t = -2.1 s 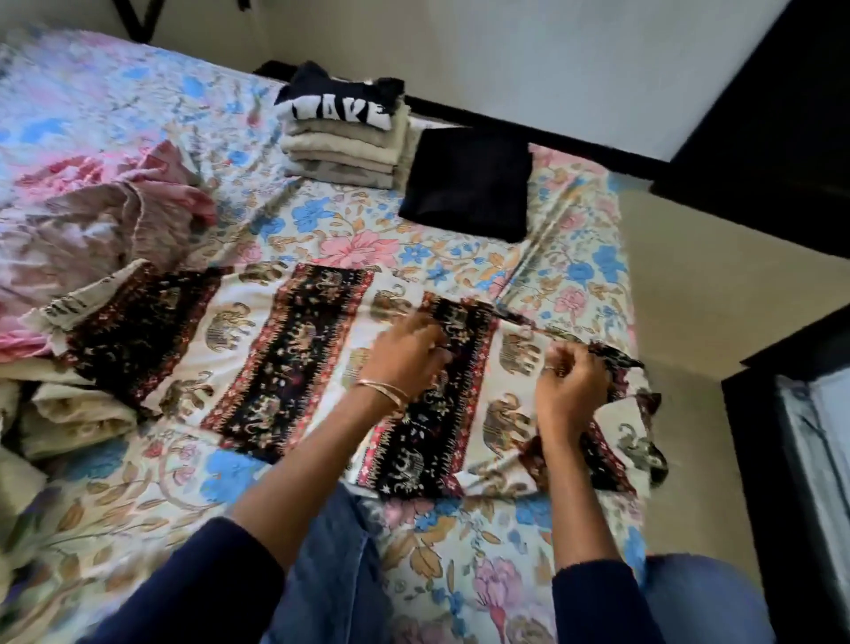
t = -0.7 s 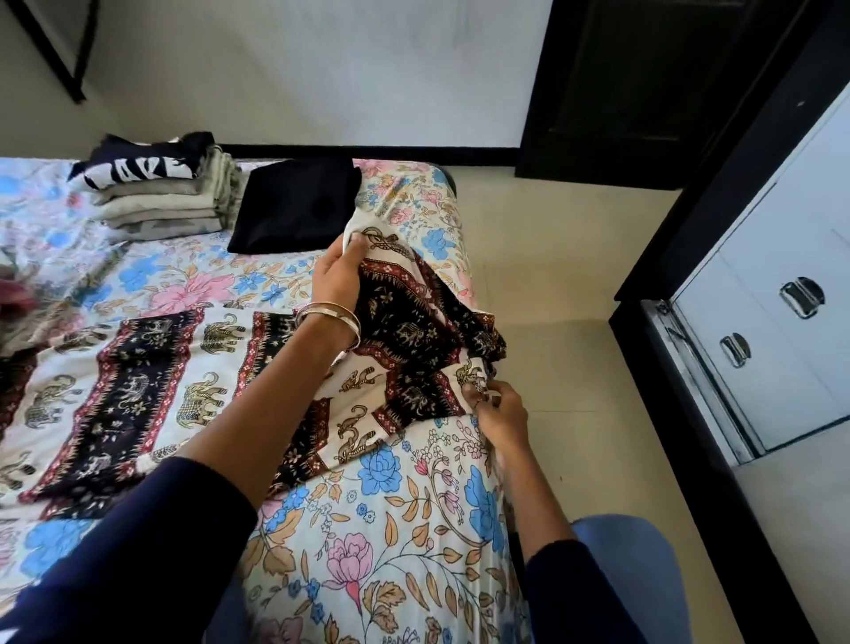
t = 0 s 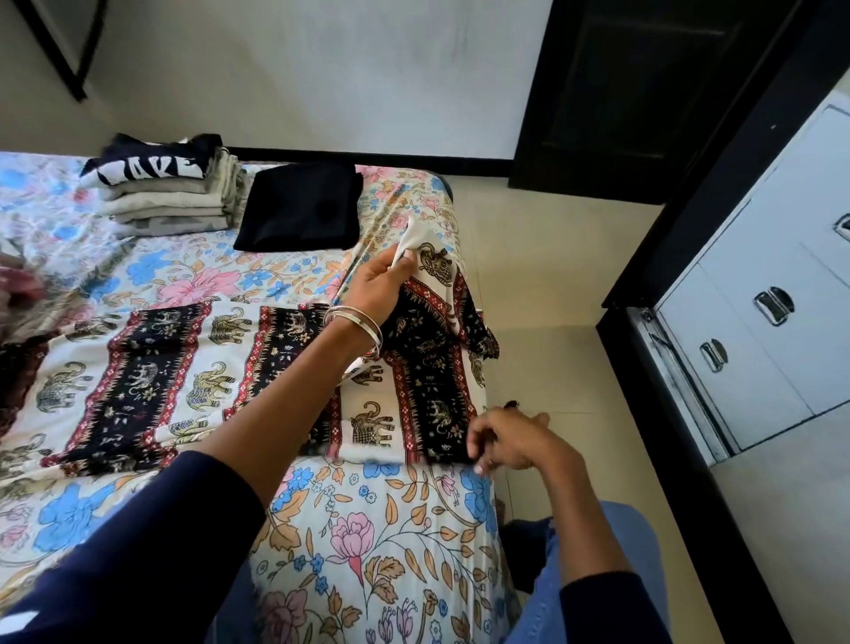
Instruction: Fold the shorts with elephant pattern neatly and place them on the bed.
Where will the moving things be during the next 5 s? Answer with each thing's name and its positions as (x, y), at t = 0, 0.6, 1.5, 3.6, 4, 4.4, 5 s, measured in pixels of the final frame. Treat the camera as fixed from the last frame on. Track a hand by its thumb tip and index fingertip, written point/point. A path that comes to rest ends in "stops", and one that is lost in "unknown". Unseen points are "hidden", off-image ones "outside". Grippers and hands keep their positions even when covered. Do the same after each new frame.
elephant pattern shorts: (232, 378) (232, 393) (264, 396) (258, 397) (270, 393) (291, 394) (211, 408)
left hand: (414, 254)/(427, 256) (456, 298)/(471, 286) (368, 327)/(377, 309) (427, 393)/(398, 341) (458, 375)/(453, 345) (471, 399)/(468, 362) (108, 332)/(172, 350)
right hand: (480, 469)/(473, 459) (446, 419)/(441, 422) (484, 347)/(474, 325) (487, 399)/(483, 428) (491, 407)/(487, 417) (537, 345)/(538, 347) (167, 384)/(140, 349)

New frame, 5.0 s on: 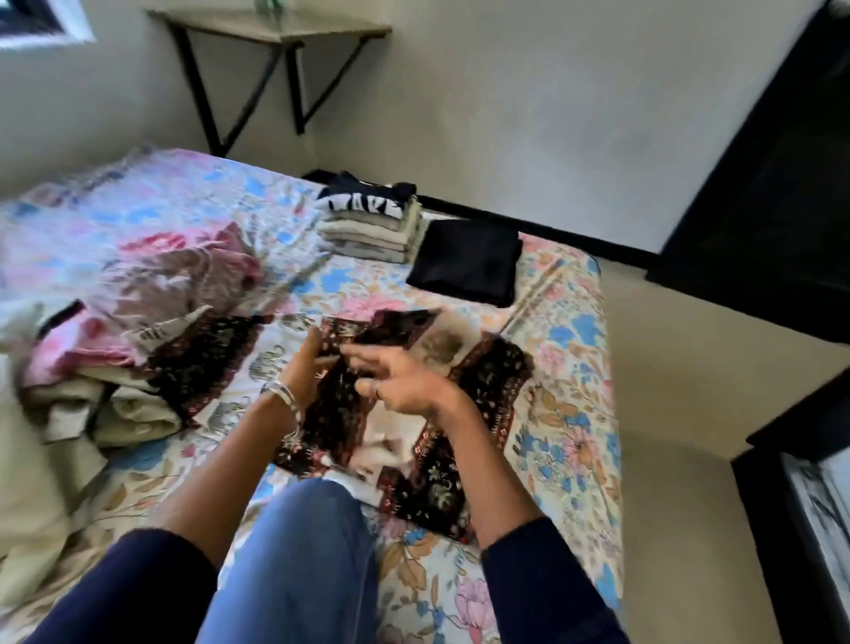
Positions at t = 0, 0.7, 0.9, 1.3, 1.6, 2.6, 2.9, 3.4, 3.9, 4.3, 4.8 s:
elephant pattern shorts: (379, 418) (361, 411) (350, 412) (318, 387) (311, 392) (312, 392) (300, 380) (364, 277) (460, 262) (481, 291) (496, 314)
left hand: (323, 329)/(358, 357) (328, 413)/(335, 364) (308, 411)/(320, 353) (211, 353)/(221, 285) (186, 334)/(176, 308) (224, 333)/(205, 306) (237, 307)/(248, 262) (333, 148)/(336, 89) (442, 78)/(502, 9) (476, 102)/(512, 71) (428, 312)/(476, 291)
right hand: (361, 388)/(346, 351) (378, 368)/(384, 321) (351, 372)/(357, 335) (296, 301)/(299, 275) (278, 330)/(289, 299) (270, 334)/(272, 290) (246, 309)/(222, 252) (394, 153)/(395, 103) (615, 111)/(565, 54) (610, 124)/(560, 106) (552, 319)/(515, 304)

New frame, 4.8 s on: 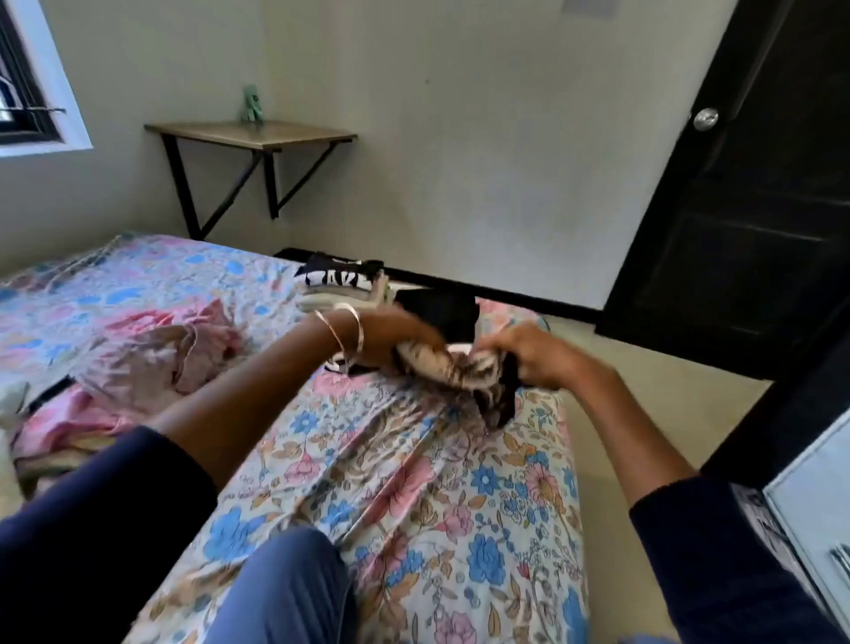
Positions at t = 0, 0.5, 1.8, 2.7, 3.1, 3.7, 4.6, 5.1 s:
elephant pattern shorts: (458, 372) (423, 501) (410, 467) (426, 487) (417, 469) stops
left hand: (403, 373)/(441, 354) (399, 471)/(400, 459) (357, 360)/(343, 364) (403, 465)/(403, 453) (342, 529)/(385, 475) (372, 617)/(392, 512) (352, 523)/(372, 506) (367, 427)/(377, 409)
right hand: (503, 373)/(473, 363) (481, 463)/(476, 456) (478, 368)/(487, 364) (479, 402)/(496, 382) (430, 499)/(479, 481) (401, 608)/(411, 511) (464, 536)/(430, 510) (461, 441)/(440, 422)

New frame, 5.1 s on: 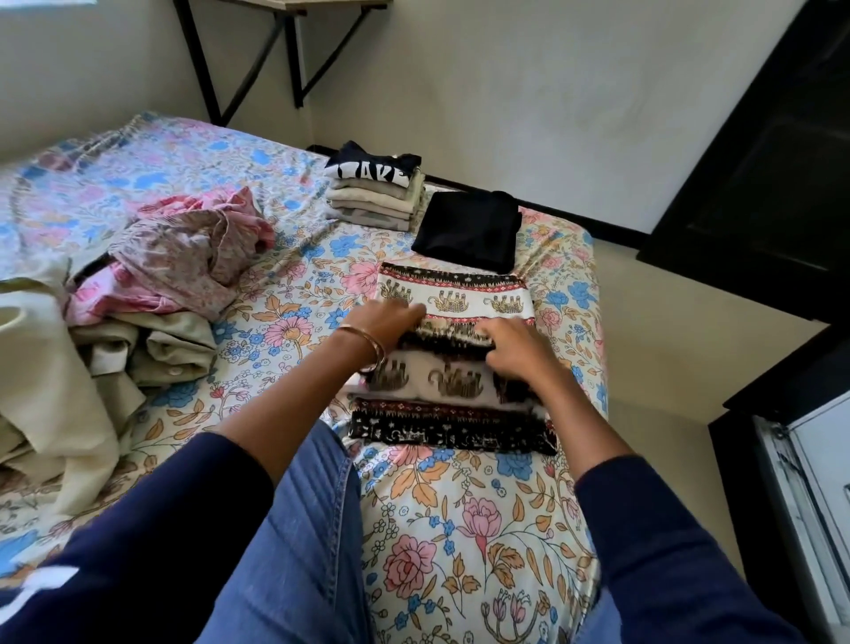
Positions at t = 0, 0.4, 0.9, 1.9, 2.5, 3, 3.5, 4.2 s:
elephant pattern shorts: (452, 359) (454, 353) (446, 357) (475, 233) (480, 266) (472, 274) (471, 240) (475, 289)
left hand: (406, 319)/(417, 302) (414, 337)/(421, 326) (405, 446)/(413, 397) (442, 46)/(476, 5) (479, 99)/(506, 68) (416, 233)/(447, 208) (445, 87)/(465, 68) (421, 328)/(436, 325)
right hand: (503, 339)/(481, 319) (504, 342)/(476, 323) (462, 453)/(460, 402) (607, 94)/(558, 82) (570, 95)/(551, 115) (553, 246)/(494, 232) (564, 100)/(535, 97) (515, 346)/(496, 344)

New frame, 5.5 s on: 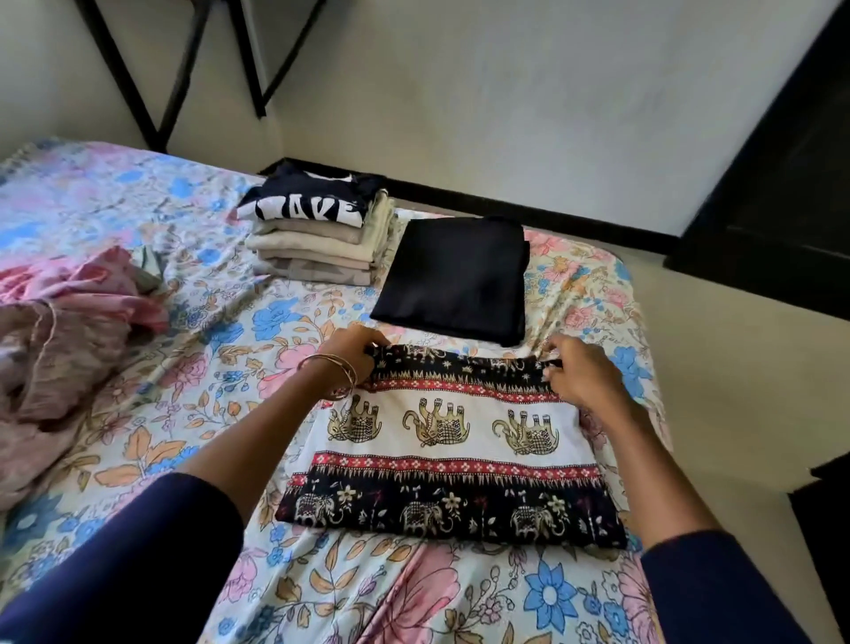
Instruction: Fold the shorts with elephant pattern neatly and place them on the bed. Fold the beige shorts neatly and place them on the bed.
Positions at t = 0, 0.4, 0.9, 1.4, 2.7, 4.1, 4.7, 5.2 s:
elephant pattern shorts: (452, 445) (445, 462) (459, 428) (448, 433) (475, 486) (466, 280) stops
pink patterned scarf: (73, 279) (73, 279) (73, 279) (73, 279) (73, 279) (73, 279) (73, 279) (22, 328)
mauve floral garment: (53, 372) (53, 372) (53, 372) (53, 372) (53, 372) (53, 372) (53, 372) outside
left hand: (365, 352)/(389, 344) (417, 375)/(439, 356) (405, 342)/(413, 314) (432, 415)/(429, 374) (343, 393)/(367, 401) (331, 395)/(335, 379) outside outside
right hand: (540, 375)/(543, 346) (449, 420)/(433, 382) (490, 359)/(511, 338) (453, 399)/(466, 359) (533, 387)/(505, 377) (474, 399)/(479, 384) (99, 498)/(104, 476) (124, 533)/(150, 484)

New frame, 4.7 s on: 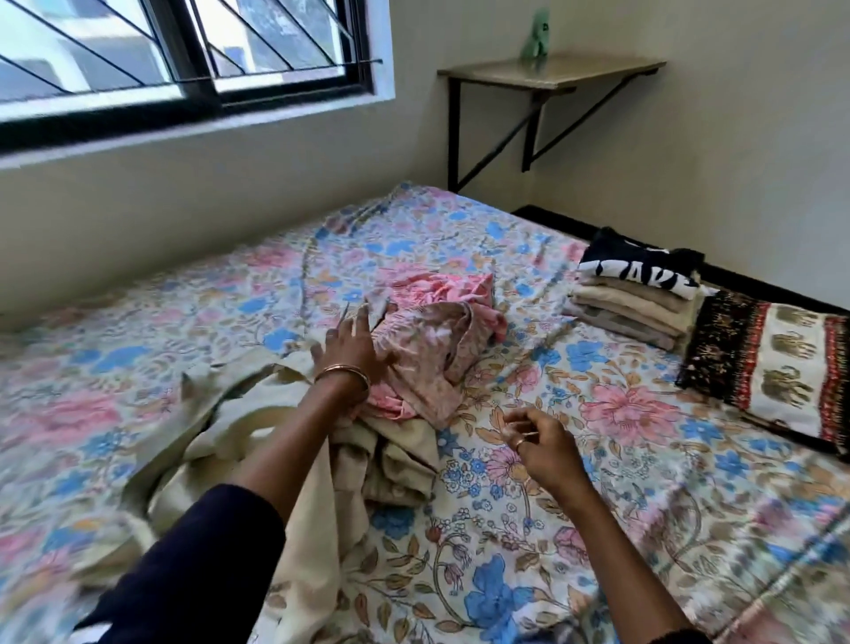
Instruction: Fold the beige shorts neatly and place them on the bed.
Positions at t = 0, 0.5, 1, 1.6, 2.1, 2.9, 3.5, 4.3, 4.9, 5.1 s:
beige shorts: (385, 458) (385, 458) (385, 458) (390, 421) (647, 422) (734, 551) (793, 459) outside outside outside
pink patterned scarf: (432, 292) (432, 315) (460, 369) (466, 408) (450, 364) (450, 364) (450, 364) (450, 364) hidden hidden
mauve floral garment: (432, 348) (452, 352) hidden hidden hidden outside stops
left hand: (392, 351)/(361, 314) (424, 340)/(422, 325) (503, 488)/(531, 463) (360, 360)/(366, 353) (750, 476)/(744, 326) (552, 529)/(508, 515) (664, 421)/(654, 344) (709, 344)/(683, 341) outside/(770, 436) outside
right hand: (504, 446)/(504, 432) (494, 475)/(507, 449) (521, 452)/(507, 430) (532, 479)/(536, 460) (724, 370)/(682, 336) (654, 626)/(687, 540) outside outside outside outside

